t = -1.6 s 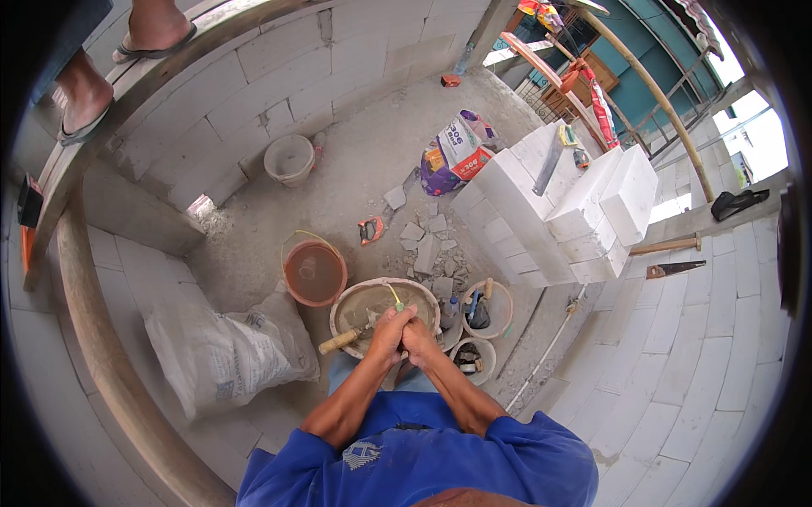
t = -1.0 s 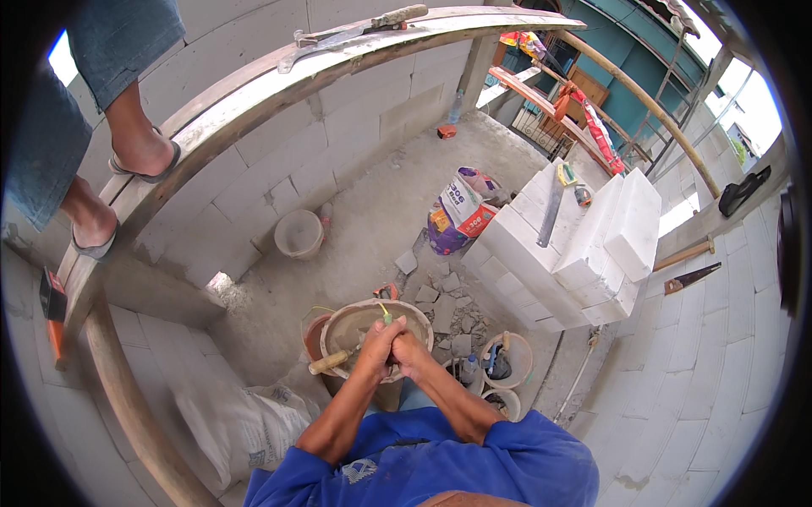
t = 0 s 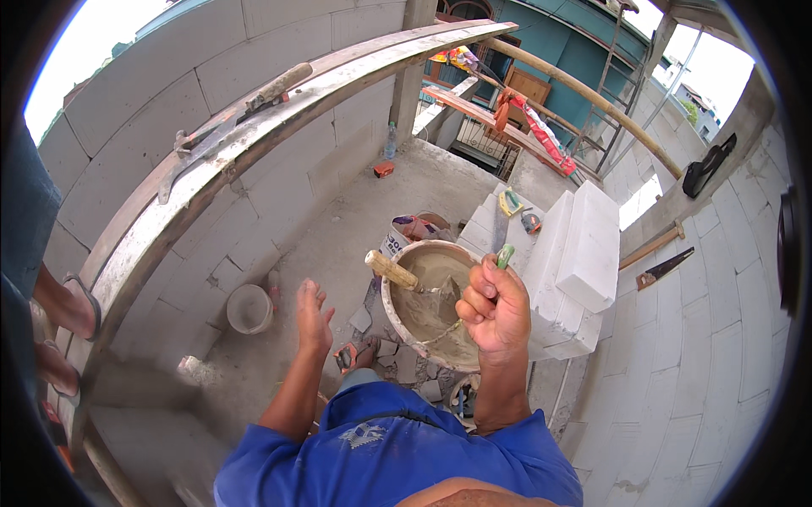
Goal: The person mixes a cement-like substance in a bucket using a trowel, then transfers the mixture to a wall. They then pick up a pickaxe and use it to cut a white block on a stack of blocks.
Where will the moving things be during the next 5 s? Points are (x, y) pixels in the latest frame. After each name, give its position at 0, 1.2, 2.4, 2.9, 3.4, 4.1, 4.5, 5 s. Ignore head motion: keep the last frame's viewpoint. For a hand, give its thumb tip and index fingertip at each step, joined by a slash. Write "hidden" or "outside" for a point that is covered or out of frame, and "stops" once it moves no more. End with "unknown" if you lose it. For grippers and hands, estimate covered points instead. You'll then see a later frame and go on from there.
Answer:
orange mortar bucket with trowel: (439, 304) (415, 34) (378, 34) (354, 29) (358, 43) stops
hooked machete with wooden handle: (228, 124) (228, 124) (228, 124) (228, 124) (236, 141) (327, 251) (350, 308) (357, 338)
left hand: (316, 287)/(316, 284) (354, 56)/(380, 66) (389, 41)/(323, 27) (390, 64)/(345, 48) (400, 280)/(398, 262) (400, 274)/(394, 255) (411, 350)/(413, 338) (415, 378)/(415, 369)
right hand: (494, 261)/(492, 266) outside outside (380, 5)/outside (305, 91)/(293, 90) (406, 292)/(414, 271) (430, 367)/(425, 354) (450, 381)/(447, 379)

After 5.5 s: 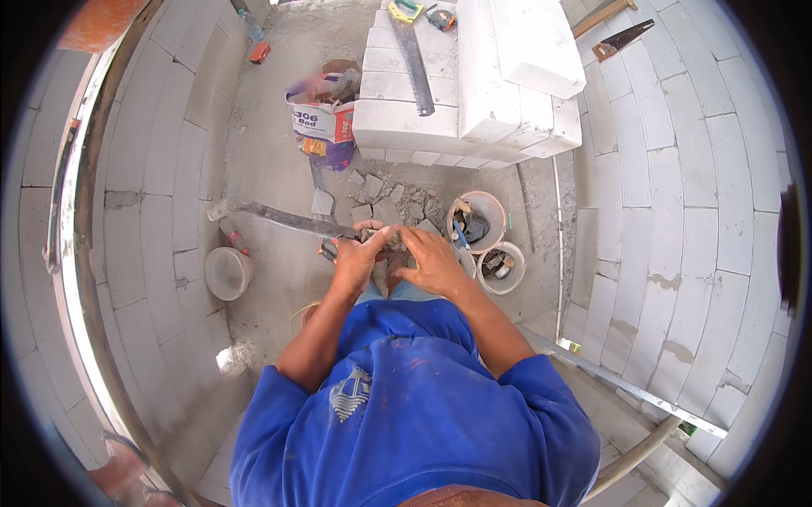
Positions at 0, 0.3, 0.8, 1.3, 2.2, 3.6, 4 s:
hooked machete with wooden handle: (311, 226) (401, 128) (535, 13) (525, 4) (534, 4) (547, 11) hidden
left hand: (388, 232)/(382, 226) (374, 233)/(349, 196) (99, 285)/(66, 289) (105, 275)/(71, 282) (100, 277)/(73, 284) (262, 278)/(241, 275) (258, 278)/(241, 286)
right hand: (400, 258)/(403, 225) (431, 213)/(443, 198) (533, 63)/(551, 68) (529, 62)/(548, 62) (536, 64)/(555, 62) (564, 70)/(582, 73) unknown

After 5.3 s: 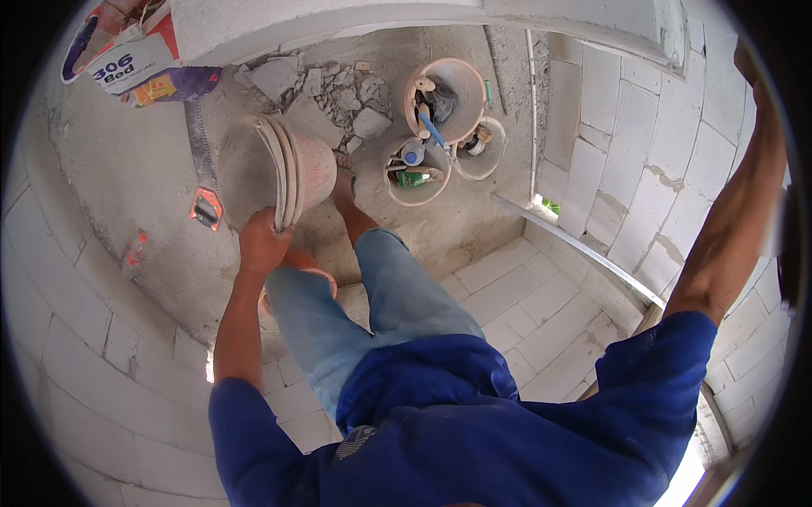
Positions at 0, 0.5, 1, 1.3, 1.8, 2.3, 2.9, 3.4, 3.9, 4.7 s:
hooked machete with wooden handle: hidden hidden hidden hidden (571, 165) (568, 202) (672, 115) (638, 12) outside (651, 105)
stack of empty white buckets: (279, 171) (331, 175) (332, 190) (328, 209) (404, 217) (527, 212) (441, 201) (430, 237) (427, 223) (479, 213)
left hand: (288, 227)/(279, 219) (346, 234)/(335, 222) (345, 249)/(333, 238) (350, 266)/(336, 250) (441, 268)/(424, 256) (532, 264)/(522, 250) (476, 278)/(455, 263) (451, 293)/(431, 279) (453, 284)/(432, 271) (492, 276)/(474, 263)

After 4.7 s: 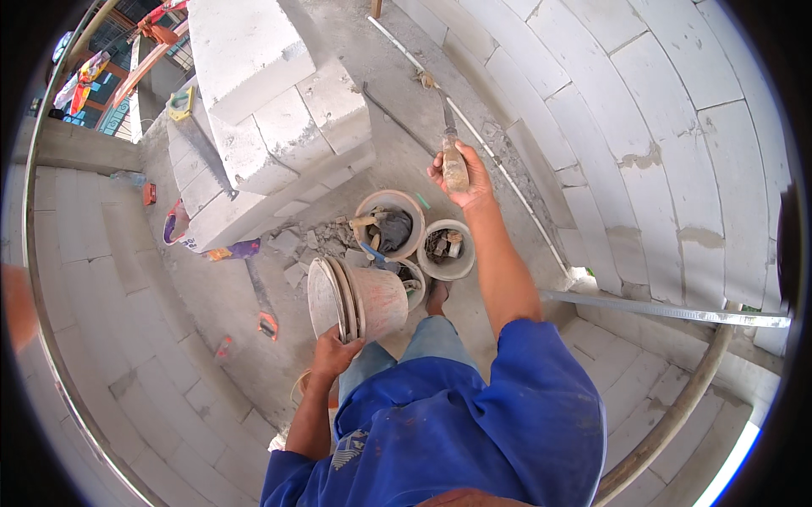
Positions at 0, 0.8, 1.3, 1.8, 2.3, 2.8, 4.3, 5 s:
hooked machete with wooden handle: (449, 127) (402, 162) (466, 266) (499, 267) (491, 294) (471, 303) (451, 204) (453, 242)
stack of empty white buckets: (357, 299) (351, 305) (417, 277) (460, 269) (439, 245) (413, 228) (430, 151) (429, 168)
left hand: (361, 341)/(353, 333) (360, 341)/(351, 335) (411, 333)/(415, 323) (433, 320)/(437, 318) (421, 292)/(425, 284) (407, 266)/(407, 255) (283, 66)/(258, 40) (274, 62)/(253, 36)
right hand: (457, 142)/(446, 144) (422, 225)/(430, 191) (460, 292)/(461, 296) (495, 294)/(488, 301) (486, 344)/(494, 337) (488, 360)/(495, 348) (452, 249)/(457, 245) (454, 270)/(460, 264)

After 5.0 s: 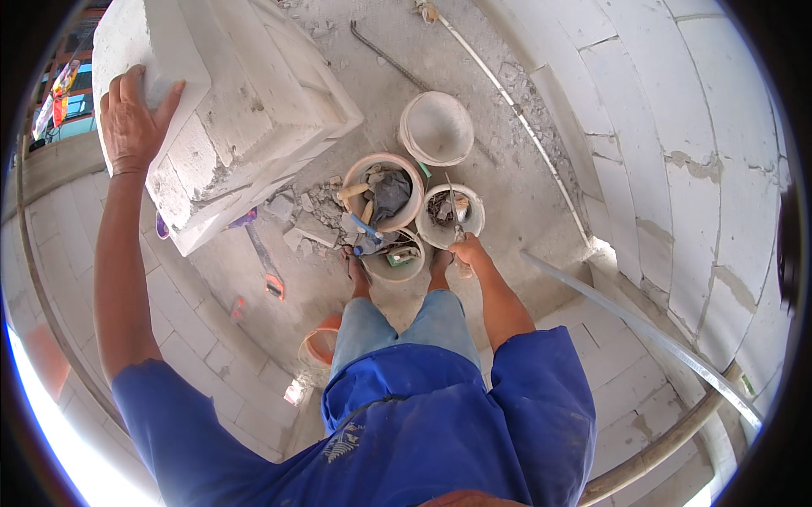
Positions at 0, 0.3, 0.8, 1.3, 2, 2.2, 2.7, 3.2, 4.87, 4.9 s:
hooked machete with wooden handle: (454, 215) (462, 223) (405, 234) (438, 250) (506, 331) (511, 331) (569, 263) (603, 219) hidden hidden
left hand: (171, 83)/(138, 65) (182, 81)/(142, 64) (178, 80)/(140, 64) (182, 82)/(144, 63) (186, 72)/(152, 59) (179, 58)/(153, 57) (158, 72)/(139, 69) (156, 80)/(133, 79) (149, 88)/(125, 105) (149, 87)/(124, 106)
right hand: (451, 249)/(461, 240) (444, 245)/(451, 240) (395, 243)/(401, 244) (435, 274)/(437, 274) (493, 348)/(498, 354) (500, 352)/(508, 356) (561, 284)/(567, 283) (600, 246)/(604, 242) outside unknown

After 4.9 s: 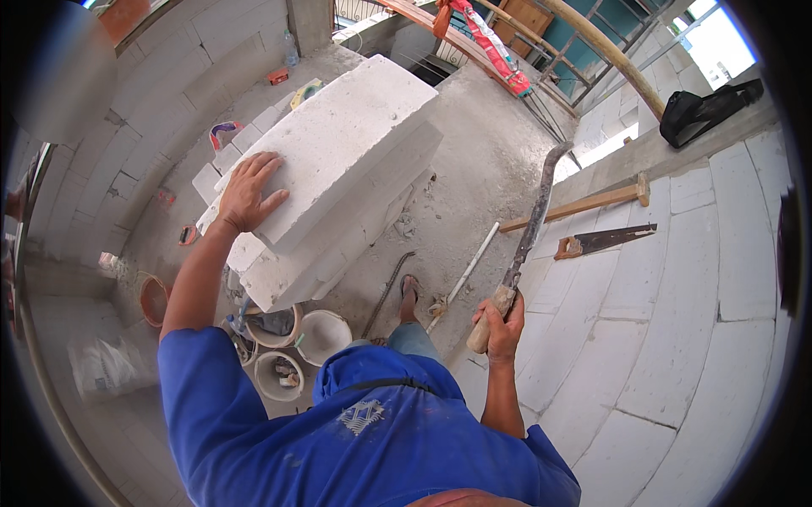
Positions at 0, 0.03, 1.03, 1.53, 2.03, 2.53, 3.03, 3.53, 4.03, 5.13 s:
hooked machete with wooden handle: (533, 228) (536, 220) (339, 73) (336, 83) (330, 80) (351, 82) stops
left hand: (285, 194)/(278, 160) (286, 194)/(278, 159) (273, 162)/(243, 155) (275, 163)/(246, 156) (275, 159)/(249, 153) (276, 155)/(252, 151) (278, 154)/(254, 149) (275, 155)/(252, 151) stops
right hand: (492, 301)/(499, 286) (495, 292)/(502, 276) (373, 104)/(378, 92) (372, 111)/(376, 95) (372, 104)/(378, 91) (373, 99)/(381, 90) (375, 97)/(383, 89) (374, 97)/(382, 89) stops

